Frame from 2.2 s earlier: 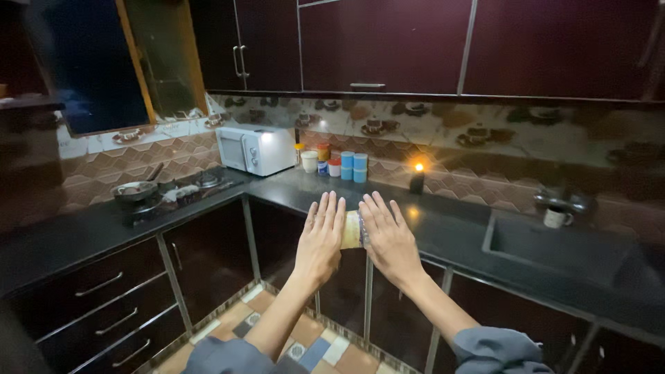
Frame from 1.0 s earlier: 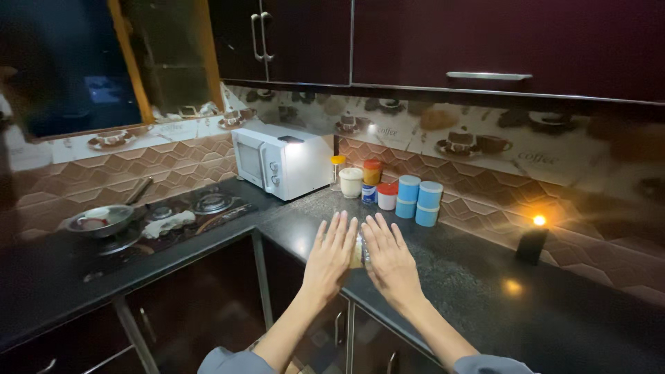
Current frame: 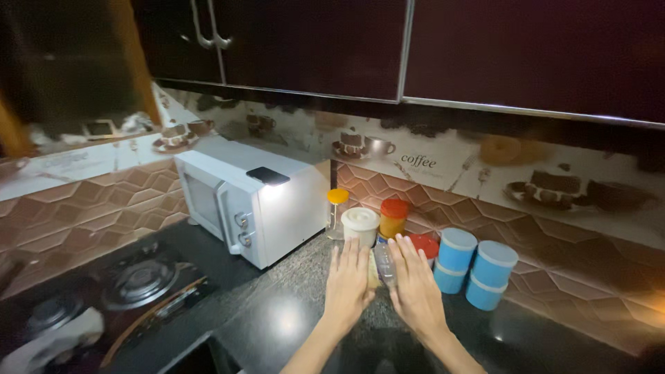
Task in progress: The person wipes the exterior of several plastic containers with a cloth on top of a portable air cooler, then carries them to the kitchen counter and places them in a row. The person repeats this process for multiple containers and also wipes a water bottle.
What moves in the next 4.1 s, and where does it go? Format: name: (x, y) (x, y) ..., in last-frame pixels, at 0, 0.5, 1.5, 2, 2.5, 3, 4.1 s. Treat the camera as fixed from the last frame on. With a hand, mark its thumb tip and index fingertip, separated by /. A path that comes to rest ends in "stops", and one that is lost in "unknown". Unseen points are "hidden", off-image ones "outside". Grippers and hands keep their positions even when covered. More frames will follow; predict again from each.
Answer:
small clear jar with yellow lid and label: (378, 267) (371, 238) (373, 224) (379, 222) (383, 219) (391, 208) (396, 213)
orange jar with red lid: (393, 218) (393, 218) (398, 214) (424, 222) (423, 223) (421, 216) (425, 225)
left hand: (368, 293)/(364, 246) (368, 258)/(354, 225) (378, 237)/(361, 213) (384, 236)/(367, 212) (387, 232)/(371, 210) (397, 221)/(383, 203) (387, 230)/(382, 208)
right hand: (394, 284)/(393, 242) (375, 250)/(392, 222) (387, 218)/(412, 201) (410, 223)/(437, 213) (409, 227)/(433, 212) (402, 221)/(406, 207) (394, 232)/(402, 219)

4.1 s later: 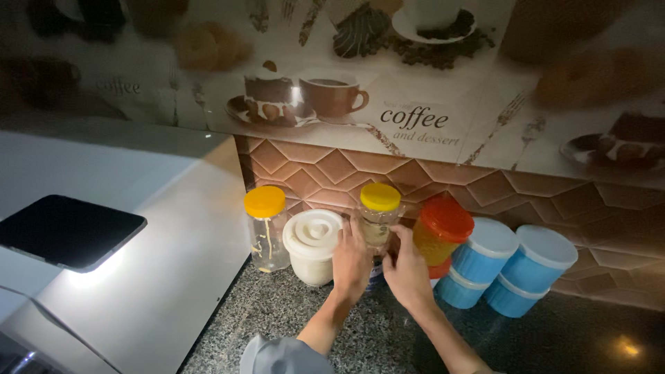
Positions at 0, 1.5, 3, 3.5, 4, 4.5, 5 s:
orange jar with red lid: (441, 232) (431, 229) (422, 229) stops
white tub with red lid: (437, 272) (434, 274) (416, 276) stops
left hand: (369, 248)/(353, 212) (419, 275)/(405, 233) (485, 296)/(496, 253) (489, 298)/(497, 251) outside/(576, 327) outside unknown
right hand: (386, 252)/(396, 227) (427, 242)/(453, 195) (523, 291)/(550, 250) (531, 308)/(563, 254) outside/(658, 338) outside unknown

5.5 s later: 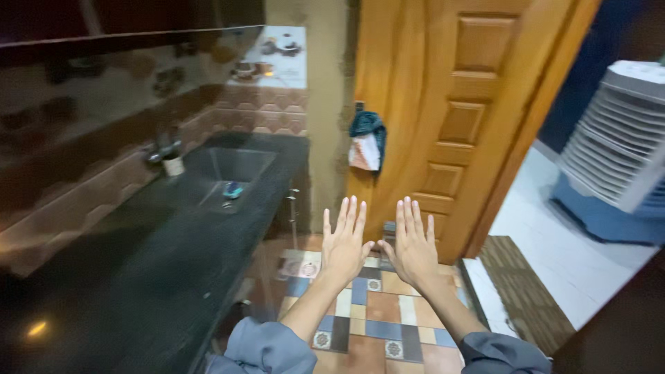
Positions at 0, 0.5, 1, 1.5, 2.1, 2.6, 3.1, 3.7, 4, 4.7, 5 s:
left hand: (373, 246)/(362, 203) (425, 202)/(424, 165) (468, 174)/(475, 141) (520, 150)/(527, 120) (511, 132)/(518, 102) (521, 134)/(529, 105) (574, 127)/(581, 98) (605, 118)/(615, 92) (614, 117)/(627, 91) outside outside
right hand: (379, 242)/(403, 203) (433, 200)/(462, 171) (478, 178)/(508, 153) (526, 150)/(555, 127) (517, 130)/(544, 107) (525, 130)/(551, 108) (578, 124)/(605, 100) (607, 115)/(634, 93) (619, 112)/(646, 90) outside outside

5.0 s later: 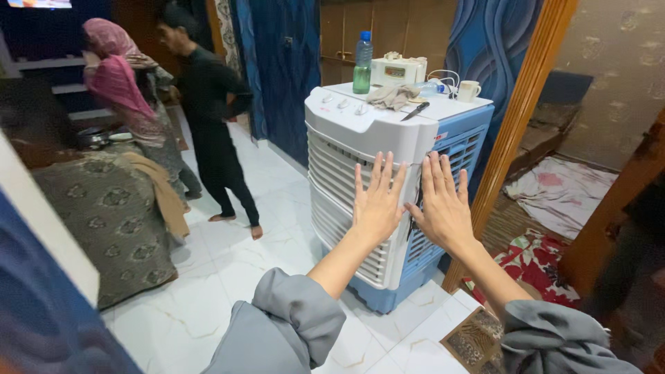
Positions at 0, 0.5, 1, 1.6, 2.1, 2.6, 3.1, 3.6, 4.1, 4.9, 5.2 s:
black-handled knife: (416, 111) (416, 111) (416, 111) (420, 119) (436, 94) (435, 92) (421, 87) (423, 83) (440, 80) (438, 86) (461, 82)
grey cloth: (393, 99) (393, 99) (393, 99) (393, 99) (391, 93) (384, 72) (390, 86) (391, 90) (385, 83) (381, 89) (383, 88)
left hand: (405, 211)/(403, 162) (402, 140)/(406, 103) (395, 121)/(399, 90) (410, 98)/(408, 74) (397, 79)/(390, 72) (379, 64)/(370, 60) (406, 82)/(409, 67) (404, 87)/(410, 76) (397, 79)/(394, 61) (394, 91)/(400, 80) (409, 90)/(405, 63)
right hand: (408, 206)/(428, 159) (404, 135)/(424, 98) (410, 114)/(416, 87) (428, 109)/(420, 103) (442, 97)/(440, 87) (441, 102)/(447, 96) (421, 90)/(424, 85) (434, 83)/(432, 78) (443, 93)/(451, 93) (455, 85)/(451, 83) (466, 90)/(468, 87)

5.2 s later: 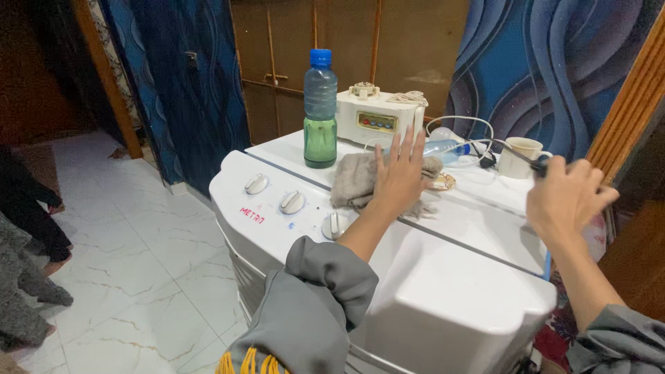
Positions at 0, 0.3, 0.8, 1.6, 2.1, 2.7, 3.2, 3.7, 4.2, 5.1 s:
black-handled knife: (528, 160) (471, 181) (437, 207) (444, 329) outside outside hidden hidden hidden hidden
left hand: (429, 182)/(422, 131) (452, 165)/(465, 133) (416, 195)/(422, 165) (429, 325)/(427, 271) outside outside unknown
right hand: (546, 180)/(546, 173) (489, 185)/(486, 172) (457, 211)/(460, 169) (490, 340)/(498, 282) outside outside unknown

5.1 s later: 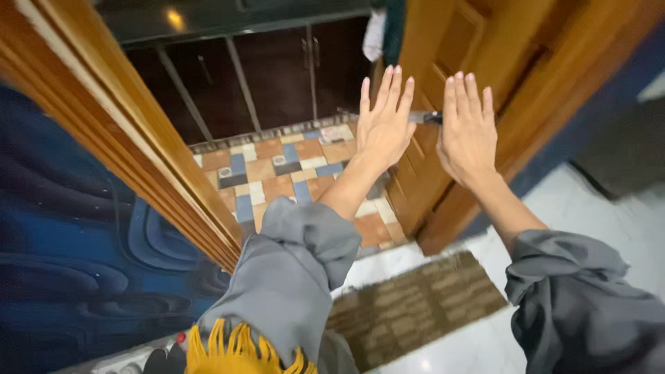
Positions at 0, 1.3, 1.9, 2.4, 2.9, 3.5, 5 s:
black-handled knife: (422, 117) (293, 2) (232, 5) outside outside outside outside
left hand: (412, 128)/(409, 78) (291, 11)/outside (233, 11)/outside (147, 6)/outside (54, 1)/outside outside outside
right hand: (450, 125)/(453, 80) (307, 3)/outside (248, 6)/outside (162, 2)/outside outside outside outside

